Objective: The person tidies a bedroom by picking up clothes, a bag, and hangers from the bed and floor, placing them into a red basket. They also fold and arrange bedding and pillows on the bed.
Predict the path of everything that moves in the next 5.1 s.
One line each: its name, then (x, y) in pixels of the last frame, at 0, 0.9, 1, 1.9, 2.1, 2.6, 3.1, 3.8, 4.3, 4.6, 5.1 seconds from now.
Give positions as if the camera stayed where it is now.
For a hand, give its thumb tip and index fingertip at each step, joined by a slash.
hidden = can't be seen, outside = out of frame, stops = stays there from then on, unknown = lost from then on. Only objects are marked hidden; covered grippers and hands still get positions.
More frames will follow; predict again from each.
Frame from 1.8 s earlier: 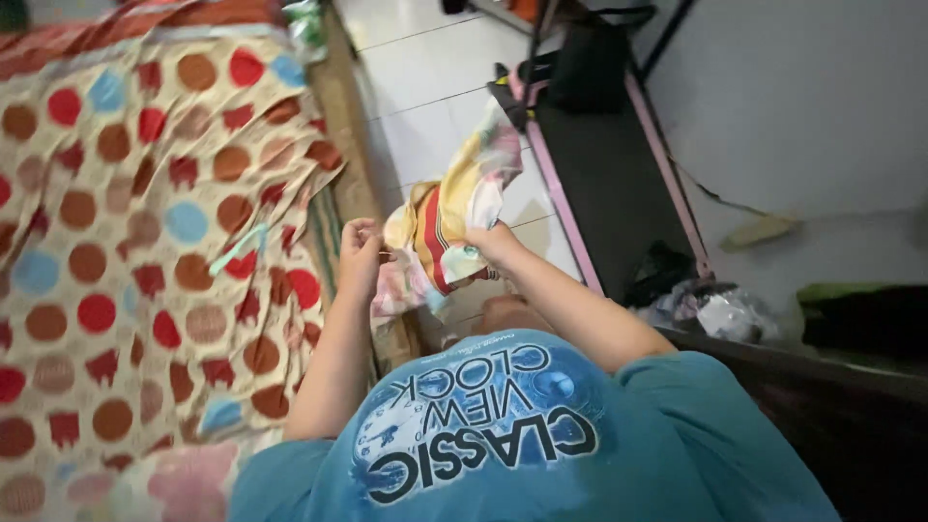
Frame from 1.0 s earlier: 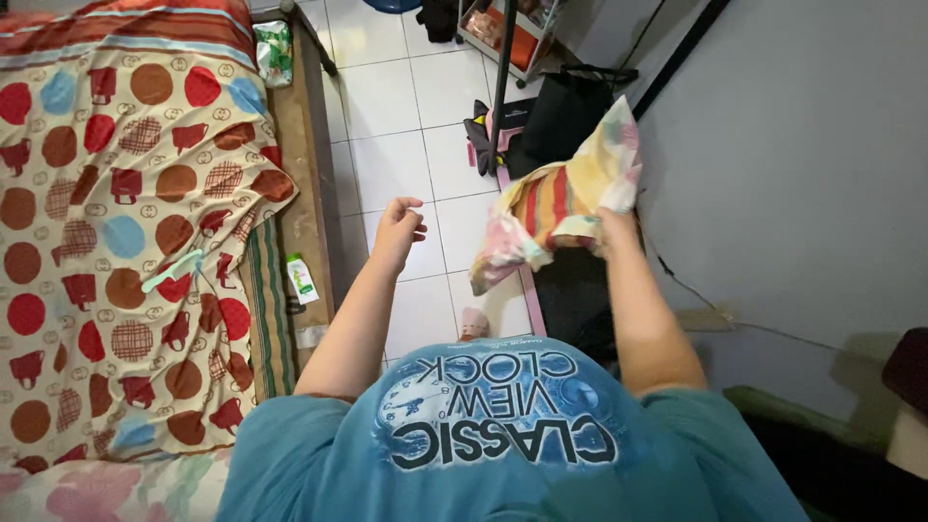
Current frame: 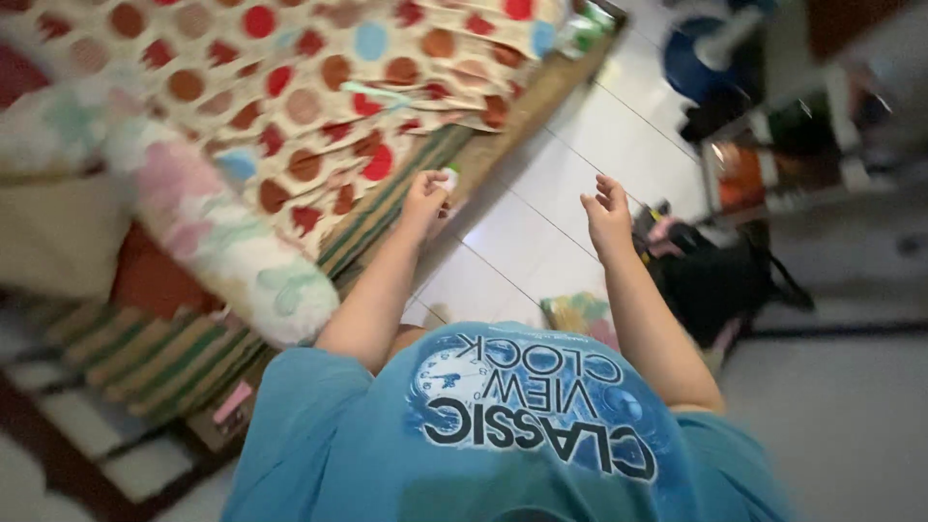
beige pillow: (58, 236) (58, 236) (58, 236) (72, 231) (91, 237) (97, 239) (102, 241) (97, 234) (117, 263) (114, 275) (188, 228)
long floral bolster: (218, 232) (218, 232) (218, 232) (218, 232) (218, 232) (218, 232) (240, 218) (263, 244) (263, 242) (239, 221) (338, 216)
short floral bolster: (65, 123) (65, 123) (65, 123) (65, 123) (65, 123) (65, 123) (78, 132) (147, 140) (218, 138) (196, 122) (327, 76)
left hand: (447, 190)/(444, 178) (121, 271)/(122, 273) (114, 276)/(117, 277) (150, 232)/(98, 245) (164, 228)/(117, 245) unknown
right hand: (586, 200)/(599, 181) (222, 186)/(225, 180) (212, 196)/(218, 187) (219, 222)/(205, 203) (218, 221)/(204, 197) (106, 141)/(99, 121) (131, 144)/(125, 133) (226, 148)/(229, 144) (266, 150)/(273, 157) (221, 106)/(211, 109) (356, 108)/(349, 91)

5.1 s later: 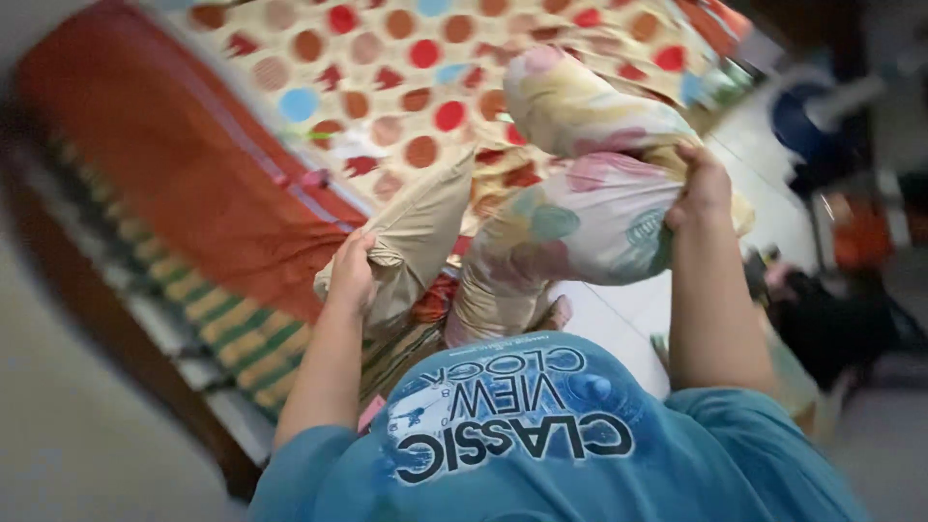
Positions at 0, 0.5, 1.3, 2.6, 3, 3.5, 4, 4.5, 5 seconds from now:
beige pillow: (413, 239) (666, 218) (863, 290) outside outside outside outside hidden hidden
long floral bolster: (558, 239) (668, 328) (813, 408) (791, 377) (791, 377) (791, 377) hidden hidden hidden
short floral bolster: (594, 113) (866, 291) (923, 371) hidden (829, 330) (829, 330) hidden hidden hidden
left hand: (369, 237)/(381, 223) (644, 194)/(661, 194) (880, 245)/(880, 251) outside outside (906, 310)/(904, 302) (681, 232)/(681, 219) (445, 258)/(445, 243) (354, 282)/(351, 272)
right hand: (682, 144)/(663, 129) outside outside outside outside outside (777, 229)/(773, 215) (585, 215)/(580, 202) (468, 198)/(462, 194)

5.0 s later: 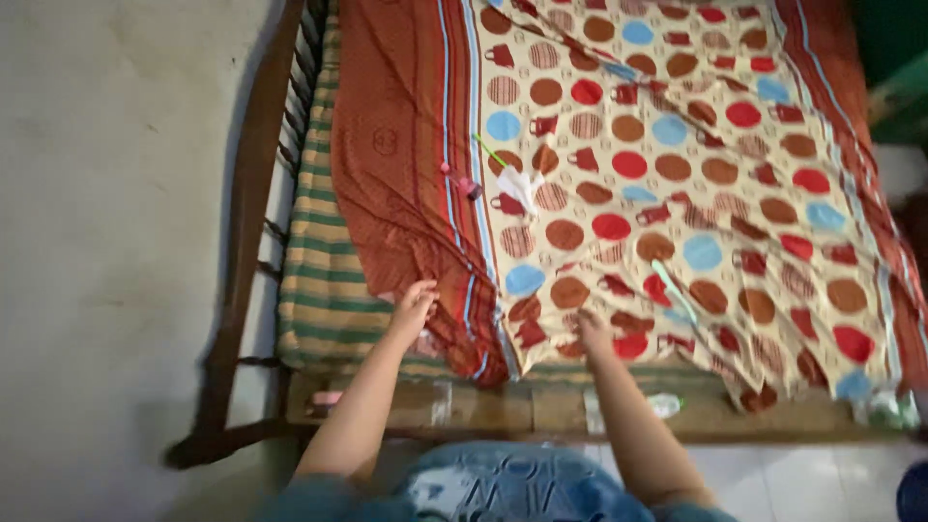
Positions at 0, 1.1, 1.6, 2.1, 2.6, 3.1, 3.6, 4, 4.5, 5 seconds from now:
pink bottle: (461, 181) (461, 181) (461, 181) (461, 178) (477, 236) (472, 243) (472, 238) (481, 242) (508, 277) (640, 275)
green toothbrush: (490, 152) (490, 152) (484, 152) (453, 173) (474, 229) (471, 239) (471, 236) (483, 237) (509, 274) (641, 265)
white tissue: (519, 188) (509, 180) (496, 161) (468, 186) (493, 246) (507, 267) (507, 266) (517, 267) (546, 315) (658, 339)
small white paper scrap: hidden hidden (516, 174) (516, 174) (516, 174) (510, 174) (640, 266) hidden hidden hidden
mint green comb: (674, 290) (674, 290) (674, 290) (674, 290) (674, 290) (674, 290) (674, 290) (662, 295) (658, 300) (681, 312)
left hand: (430, 294)/(435, 284) (456, 241)/(448, 224) (458, 239)/(450, 224) (456, 240)/(446, 225) (495, 248)/(491, 241) (491, 253)/(485, 247) (490, 249)/(480, 241) (498, 247)/(494, 247) (524, 296)/(524, 299) (642, 299)/(653, 305)
right hand: (577, 310)/(574, 301) (510, 191)/(517, 174) (491, 169)/(496, 160) (463, 201)/(476, 185) (493, 266)/(497, 247) (504, 179)/(508, 173) (632, 261)/(643, 265) (658, 304)/(664, 308) (660, 315)/(667, 317) (683, 322)/(675, 317)

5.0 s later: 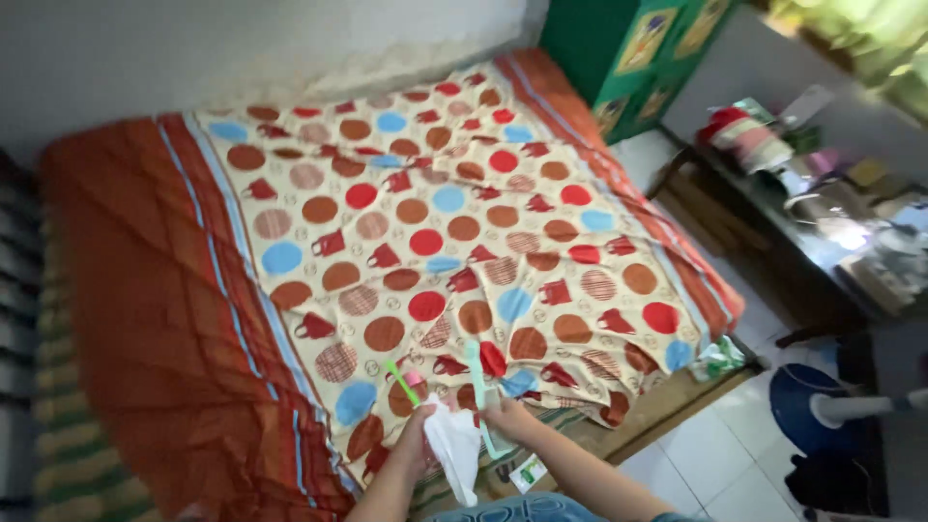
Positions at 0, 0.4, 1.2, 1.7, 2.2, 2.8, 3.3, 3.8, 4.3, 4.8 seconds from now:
pink bottle: (416, 386) (458, 337) outside outside outside outside outside outside outside outside
green toothbrush: (403, 383) (443, 333) outside outside outside outside outside outside outside outside
white tissue: (454, 447) (510, 424) outside outside outside outside hidden hidden hidden hidden
mint green comb: (481, 394) (475, 327) outside outside outside outside outside outside outside outside
left hand: (432, 406)/(452, 401) (482, 373)/(485, 364) outside outside outside outside outside outside outside outside
right hand: (480, 410)/(476, 404) (521, 403)/(514, 391) outside outside outside outside outside outside outside outside

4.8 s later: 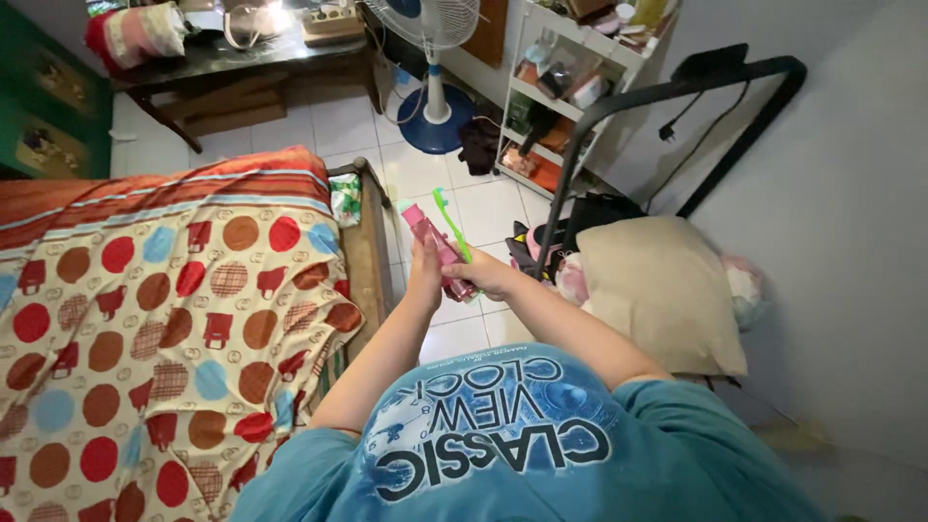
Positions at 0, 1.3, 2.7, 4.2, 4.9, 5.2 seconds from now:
pink bottle: (438, 254) (622, 2) hidden hidden hidden hidden
green toothbrush: (452, 225) outside hidden hidden hidden hidden
left hand: (428, 239)/(422, 217) (484, 25)/(492, 29) (369, 131)/(378, 124) outside outside outside
right hand: (443, 269)/(434, 252) (616, 30)/(636, 8) (455, 40)/(449, 30) outside outside outside

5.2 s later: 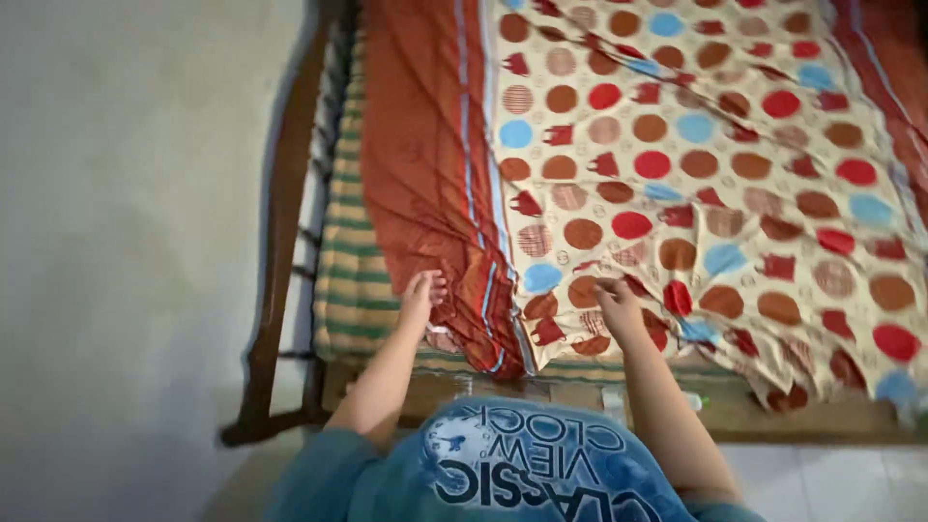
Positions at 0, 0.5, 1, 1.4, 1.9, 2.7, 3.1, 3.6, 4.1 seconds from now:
polka-dot bed sheet: (652, 174) (652, 174) (602, 215) (584, 212) (557, 226) (502, 261) (483, 260) (488, 271) (503, 264)
green striped mattress: (351, 276) (351, 276) (351, 276) (351, 276) hidden hidden hidden (433, 283) hidden
left hand: (426, 269)/(439, 269) (452, 285)/(445, 273) (457, 343)/(451, 292) (405, 340)/(404, 338) (353, 351)/(350, 355) (324, 338)/(330, 344) (323, 337)/(341, 326) (327, 294)/(349, 280) (328, 338)/(342, 324)
right hand: (596, 289)/(597, 283) (560, 317)/(558, 312) (533, 331)/(534, 324) (508, 341)/(509, 334) (448, 379)/(442, 357) (438, 380)/(431, 382) (427, 382)/(422, 382) (415, 340)/(419, 331) (397, 358)/(395, 343)

